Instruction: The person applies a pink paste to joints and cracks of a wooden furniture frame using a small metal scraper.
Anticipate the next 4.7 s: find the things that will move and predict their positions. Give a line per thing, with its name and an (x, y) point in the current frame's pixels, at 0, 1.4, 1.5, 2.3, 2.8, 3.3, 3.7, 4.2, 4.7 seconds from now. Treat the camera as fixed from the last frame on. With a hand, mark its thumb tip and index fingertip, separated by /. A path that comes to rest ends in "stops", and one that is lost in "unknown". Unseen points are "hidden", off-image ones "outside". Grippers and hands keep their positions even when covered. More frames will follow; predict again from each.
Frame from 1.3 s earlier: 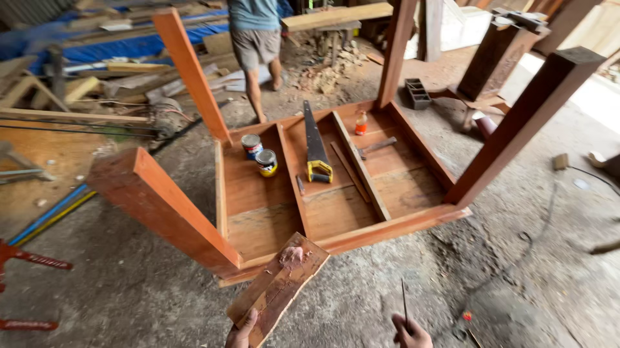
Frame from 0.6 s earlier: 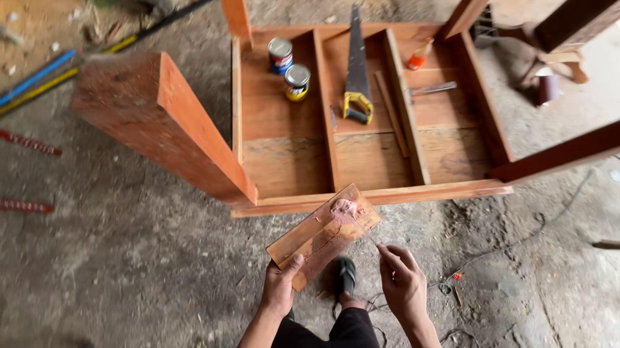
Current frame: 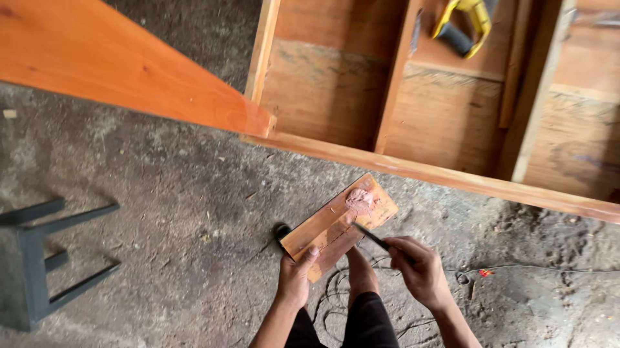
wooden board with pink paste: (339, 225) (274, 270) (274, 269) (275, 264) (278, 262) (274, 261) (277, 260) (274, 268) (286, 265)
small metal scraper: (374, 239) (324, 191) (334, 189) (349, 190) (341, 188) (312, 191) (360, 190) (307, 185) (384, 195)
left hand: (313, 251)/(315, 238) (252, 298)/(254, 286) (251, 296)/(254, 285) (254, 291)/(254, 280) (255, 289)/(257, 279) (251, 290)/(251, 278) (254, 289)/(254, 276) (253, 295)/(251, 281) (262, 292)/(263, 281)
right hand: (394, 252)/(387, 241) (335, 207)/(327, 191) (345, 206)/(339, 192) (362, 206)/(353, 192) (355, 191)/(351, 192) (326, 204)/(316, 192) (372, 202)/(364, 189) (321, 201)/(313, 187) (401, 210)/(388, 196)

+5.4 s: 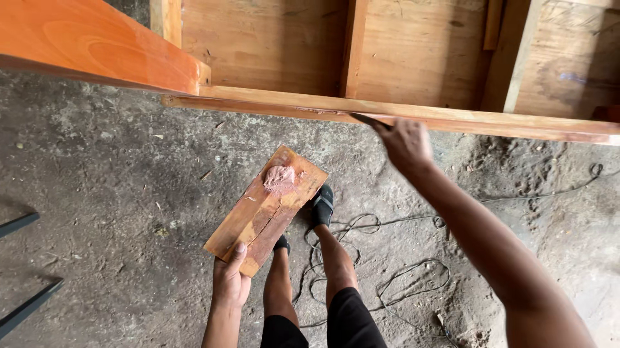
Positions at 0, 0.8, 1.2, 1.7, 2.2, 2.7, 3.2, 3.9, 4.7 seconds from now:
wooden board with pink paste: (267, 210) (269, 203) (285, 193) (279, 173) (229, 169) (222, 161) (212, 160) (209, 153) (211, 148)
small metal scraper: (370, 122) (355, 132) (455, 188) (425, 172) (411, 157) (351, 145) (359, 149) (369, 155) (344, 149)
left hand: (239, 245)/(240, 229) (244, 240)/(244, 225) (260, 228)/(258, 210) (239, 199)/(239, 183) (185, 177)/(194, 167) (177, 167)/(189, 156) (165, 155)/(178, 149) (162, 144)/(174, 137) (164, 138)/(176, 132)
right hand: (390, 135)/(372, 121) (369, 150)/(363, 134) (452, 203)/(448, 189) (418, 191)/(424, 180) (411, 168)/(410, 164) (338, 165)/(349, 152) (344, 164)/(353, 157) (355, 169)/(365, 161) (323, 158)/(340, 155)

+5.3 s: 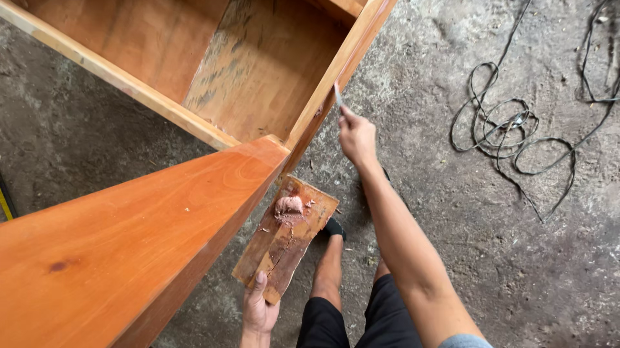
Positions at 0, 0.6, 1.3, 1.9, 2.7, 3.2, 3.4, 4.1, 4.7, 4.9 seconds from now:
wooden board with pink paste: (285, 238) (277, 235) (286, 229) (281, 227) (282, 235) (275, 230) (272, 234) (274, 240) (271, 230) (274, 229)
small metal scraper: (339, 99) (322, 125) (331, 120) (339, 113) (359, 79) (318, 150) (346, 128) (379, 55) (326, 143) (308, 148)
left hand: (259, 276)/(263, 259) (257, 279)/(262, 265) (263, 267)/(264, 252) (259, 264)/(262, 251) (259, 273)/(260, 258) (257, 267)/(256, 250) (253, 270)/(254, 255) (254, 274)/(254, 260) (251, 266)/(253, 252) (255, 265)/(257, 250)
right hand: (343, 118)/(342, 107) (325, 148)/(325, 130) (328, 134)/(328, 133) (338, 138)/(338, 124) (363, 93)/(361, 86) (321, 174)/(320, 163) (342, 149)/(349, 131) (377, 76)/(380, 61) (322, 164)/(322, 149) (308, 166)/(309, 153)

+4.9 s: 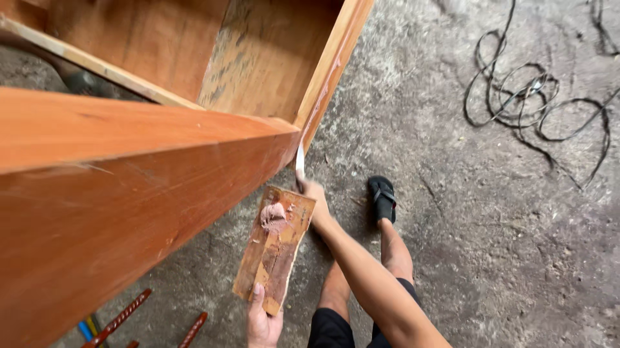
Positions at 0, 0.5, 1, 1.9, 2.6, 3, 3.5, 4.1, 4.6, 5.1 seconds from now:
wooden board with pink paste: (274, 248) (273, 253) (279, 254) (302, 242) (310, 243) (309, 245) (309, 242) (305, 234) (321, 146) (314, 111)
small metal scraper: (300, 166) (348, 54) (326, 177) (315, 130) (325, 99) (328, 80) (328, 78) (301, 140) (377, 95) (342, 49)
left hand: (257, 286)/(262, 269) (255, 291)/(257, 273) (261, 292)/(262, 275) (290, 284)/(292, 268) (297, 282)/(298, 267) (296, 284)/(297, 269) (297, 285)/(301, 268) (295, 276)/(297, 259) (304, 190)/(307, 174) (305, 150)/(306, 140)
right hand: (301, 183)/(302, 170) (343, 69)/(346, 55) (332, 196)/(327, 178) (335, 138)/(323, 128) (345, 93)/(336, 91) (347, 84)/(341, 85) (346, 88)/(338, 83) (321, 154)/(309, 141) (395, 113)/(392, 102) (355, 54)/(344, 49)

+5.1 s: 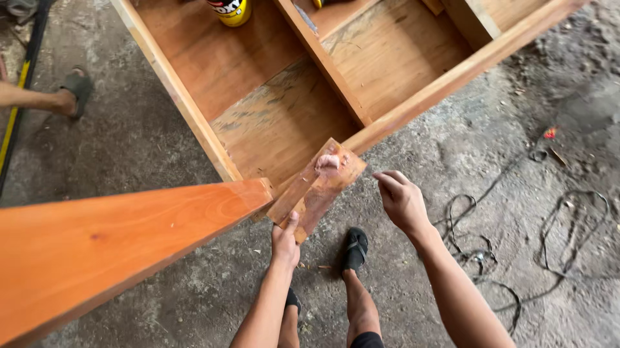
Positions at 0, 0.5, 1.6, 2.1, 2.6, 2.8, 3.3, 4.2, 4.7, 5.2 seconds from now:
wooden board with pink paste: (316, 189) (323, 195) (296, 266) (290, 281) (301, 286) (293, 291) (294, 292) (293, 283) (299, 286) (317, 265)
small metal scraper: (374, 175) (364, 162) (303, 168) (306, 163) (265, 177) (305, 167) (273, 179) (345, 147) (260, 183) (362, 139)
left hand: (292, 214)/(293, 204) (305, 223)/(305, 214) (292, 307)/(289, 296) (289, 325)/(283, 313) (298, 330)/(290, 310) (289, 334)/(283, 317) (288, 334)/(286, 317) (292, 327)/(284, 312) (304, 329)/(295, 319) (319, 311)/(312, 298)
right hand: (380, 184)/(375, 176) (388, 181)/(369, 163) (328, 174)/(308, 168) (329, 163)/(304, 165) (287, 182)/(270, 175) (324, 175)/(304, 166) (293, 177)/(271, 174) (371, 148)/(346, 146) (282, 186)/(265, 179) (388, 139)/(367, 136)

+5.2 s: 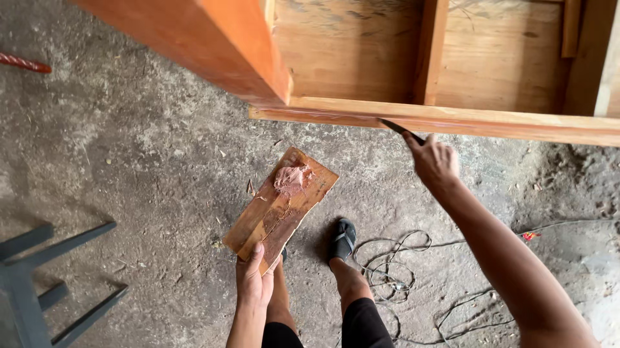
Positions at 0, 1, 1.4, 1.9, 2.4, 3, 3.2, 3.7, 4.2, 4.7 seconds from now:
wooden board with pink paste: (281, 208) (296, 191) (294, 190) (284, 189) (343, 166) (401, 99) (403, 99) (398, 94) (406, 99) (411, 84)
small metal scraper: (399, 130) (381, 150) (348, 141) (356, 136) (459, 162) (445, 126) (442, 127) (430, 122) (446, 166) (418, 141)
left hand: (257, 246)/(255, 232) (277, 216)/(273, 205) (276, 214)/(274, 203) (262, 213)/(260, 203) (308, 190)/(308, 180) (378, 133)/(373, 83) (373, 129)/(375, 93) (377, 113)/(391, 104) (361, 133)/(391, 108) (368, 128)/(396, 95)
right hand: (421, 146)/(405, 131) (378, 168)/(379, 153) (350, 167)/(353, 152) (354, 158)/(357, 143) (447, 191)/(457, 180) (450, 145)/(453, 137) (447, 140)/(446, 131) (435, 149)/(432, 131) (443, 182)/(446, 173) (418, 151)/(424, 142)

